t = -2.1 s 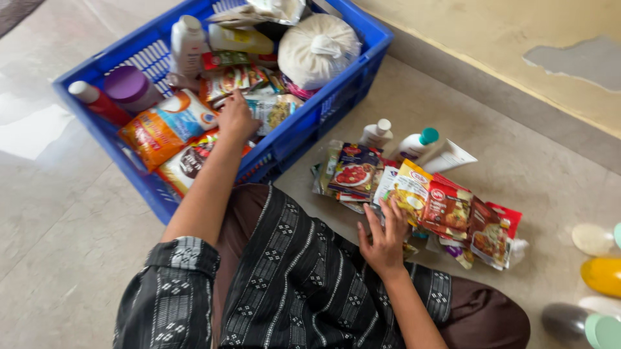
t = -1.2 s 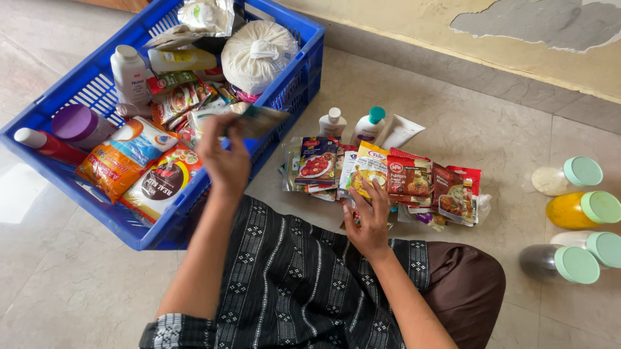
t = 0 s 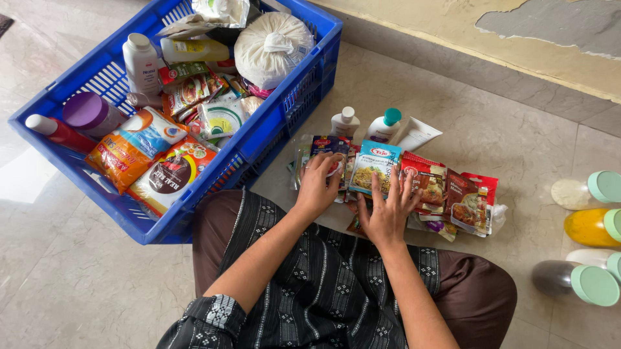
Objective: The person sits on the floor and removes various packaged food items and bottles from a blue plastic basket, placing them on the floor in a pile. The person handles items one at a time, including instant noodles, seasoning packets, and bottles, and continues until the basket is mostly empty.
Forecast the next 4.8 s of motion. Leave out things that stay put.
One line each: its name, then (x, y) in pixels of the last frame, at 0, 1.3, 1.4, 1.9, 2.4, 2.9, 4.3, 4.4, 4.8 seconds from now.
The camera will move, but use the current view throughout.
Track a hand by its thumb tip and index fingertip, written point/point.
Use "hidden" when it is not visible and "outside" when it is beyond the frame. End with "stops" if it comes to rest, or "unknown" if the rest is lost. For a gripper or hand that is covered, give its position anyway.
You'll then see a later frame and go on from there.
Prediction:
white packet with green and yellow circle: (222, 118) (222, 118) (222, 118) (222, 118) (226, 115) (193, 64) (340, 156) (339, 157) (344, 159)
left hand: (339, 173)/(340, 158) (279, 135)/(279, 115) (241, 109)/(236, 92) (219, 125)/(210, 98) (213, 109)/(201, 98) (183, 80)/(173, 80) (322, 162)/(314, 148) (323, 162)/(317, 147) (325, 160)/(322, 150)
right hand: (360, 196)/(374, 173) (339, 215)/(346, 190) (334, 217)/(337, 194) (329, 219)/(326, 202) (329, 219)/(327, 202) (334, 215)/(330, 200) (377, 200)/(412, 187) (403, 197)/(456, 192) (432, 196)/(500, 202)

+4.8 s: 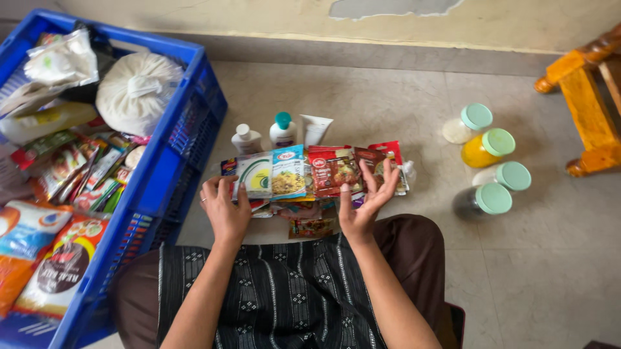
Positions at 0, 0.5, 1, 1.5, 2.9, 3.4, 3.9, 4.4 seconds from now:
orange and blue Aashirvaad salt bag: (21, 247) (21, 247) (21, 247) (21, 247) (21, 247) (21, 247) (32, 224) outside
left hand: (242, 187)/(235, 178) (244, 186)/(236, 176) (245, 188)/(239, 179) (241, 190)/(232, 178) (93, 210)/(75, 200) (96, 205)/(100, 203) (105, 184)/(106, 184) (22, 197)/(14, 191)
right hand: (345, 184)/(398, 168) (306, 211)/(316, 186) (279, 221)/(276, 207) (281, 227)/(279, 214) (280, 229)/(274, 219) (291, 217)/(287, 210) unknown

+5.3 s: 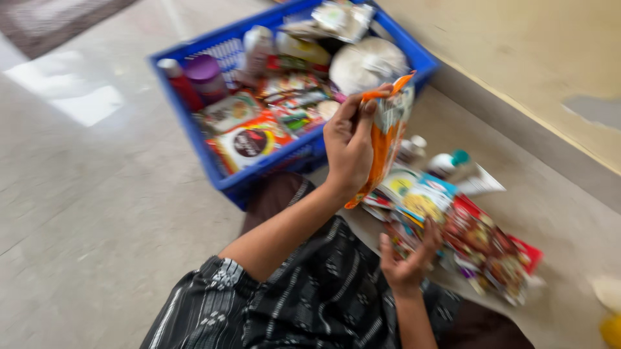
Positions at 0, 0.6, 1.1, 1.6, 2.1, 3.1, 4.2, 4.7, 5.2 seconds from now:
orange and blue Aashirvaad salt bag: (384, 141) (600, 223) outside (579, 320) (553, 316) (538, 316) stops
orange and white Real Salt bag: (250, 142) (250, 142) (250, 142) (250, 142) (250, 142) (250, 142) (251, 141) (264, 93) (380, 127)
left hand: (370, 100)/(384, 93) (568, 287)/outside (414, 203)/(430, 200) (399, 210)/(413, 204) (392, 209)/(407, 201) (361, 186)/(366, 181) (245, 127)/(242, 125) (248, 97)/(248, 96) (367, 105)/(360, 106)
right hand: (385, 234)/(427, 219) (479, 259)/(518, 267) outside (588, 337)/(595, 343) (560, 335)/(572, 340) (391, 221)/(395, 207) (380, 227)/(382, 213) (386, 226)/(387, 214) (367, 229)/(414, 206)

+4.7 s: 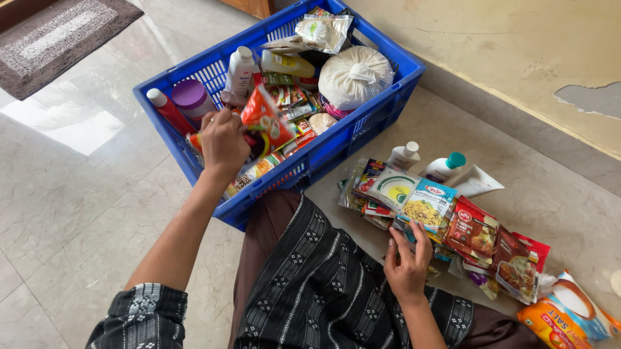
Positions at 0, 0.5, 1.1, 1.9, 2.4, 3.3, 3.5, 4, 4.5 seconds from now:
orange and white Real Salt bag: (257, 124) (375, 151) (446, 205) (507, 251) (507, 251) (499, 242) stops
left hand: (241, 128)/(242, 127) (361, 129)/(355, 131) outside (419, 226)/(427, 205) (406, 226)/(417, 203) (354, 208)/(360, 186) (322, 191)/(327, 177) (259, 124)/(258, 112) (263, 112)/(265, 95)
right hand: (392, 242)/(392, 230) (374, 250)/(419, 224) (491, 252)/(529, 261) (483, 270)/(493, 255) (482, 277)/(486, 262) (472, 257)/(486, 240) (429, 240)/(433, 226) (395, 244)/(389, 231) (391, 245)/(387, 231)

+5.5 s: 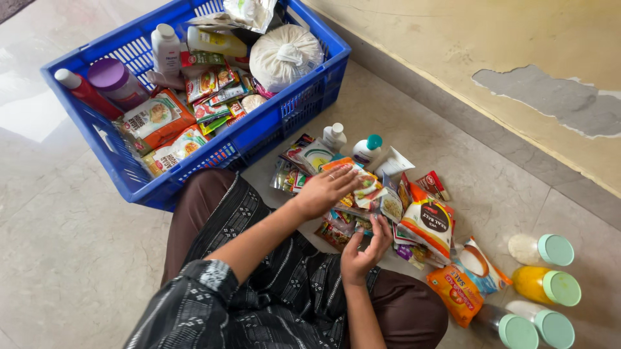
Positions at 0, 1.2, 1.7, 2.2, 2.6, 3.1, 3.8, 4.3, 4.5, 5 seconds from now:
orange Aachi masala packet: (357, 180) (355, 158) stops
orange Aachi masala packet: (206, 84) (206, 84) (211, 85) (225, 88) (251, 77) (349, 180) stops
left hand: (339, 192)/(360, 178) (229, 100)/(229, 85) (220, 106)/(214, 80) (218, 107)/(219, 89) (237, 99)/(249, 82) (331, 190)/(350, 178) (323, 201)/(353, 190) (297, 160)/(314, 138) (246, 115)/(252, 93) (221, 117)/(224, 101)
right hand: (360, 228)/(371, 215) (349, 225)/(351, 207) (348, 227)/(345, 210) (349, 229)/(346, 211) (348, 231)/(344, 213) (352, 230)/(355, 212) (348, 230)/(351, 205) (343, 230)/(344, 209) (340, 226)/(339, 205) (239, 157)/(234, 133)

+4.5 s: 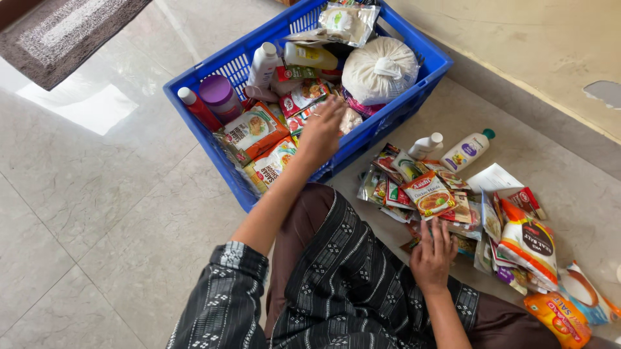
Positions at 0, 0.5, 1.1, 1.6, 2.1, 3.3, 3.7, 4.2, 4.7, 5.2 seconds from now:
red and white Teju masala packet: (304, 97) (304, 97) (302, 96) (327, 80) (413, 131) (482, 212) (484, 218) stops
left hand: (336, 127)/(345, 107) (301, 127)/(304, 111) (298, 123)/(296, 107) (313, 114)/(321, 87) (382, 158)/(403, 144) (394, 184)/(413, 172) (380, 158)/(391, 141) (306, 133)/(306, 115) (301, 134)/(300, 118) (303, 118)/(307, 89)
right hand: (422, 243)/(424, 222) (332, 170)/(330, 146) (317, 153)/(313, 146) (322, 154)/(326, 134) (418, 164)/(428, 143) (461, 245)/(470, 216) (402, 191)/(412, 169) (317, 162)/(314, 139) stops

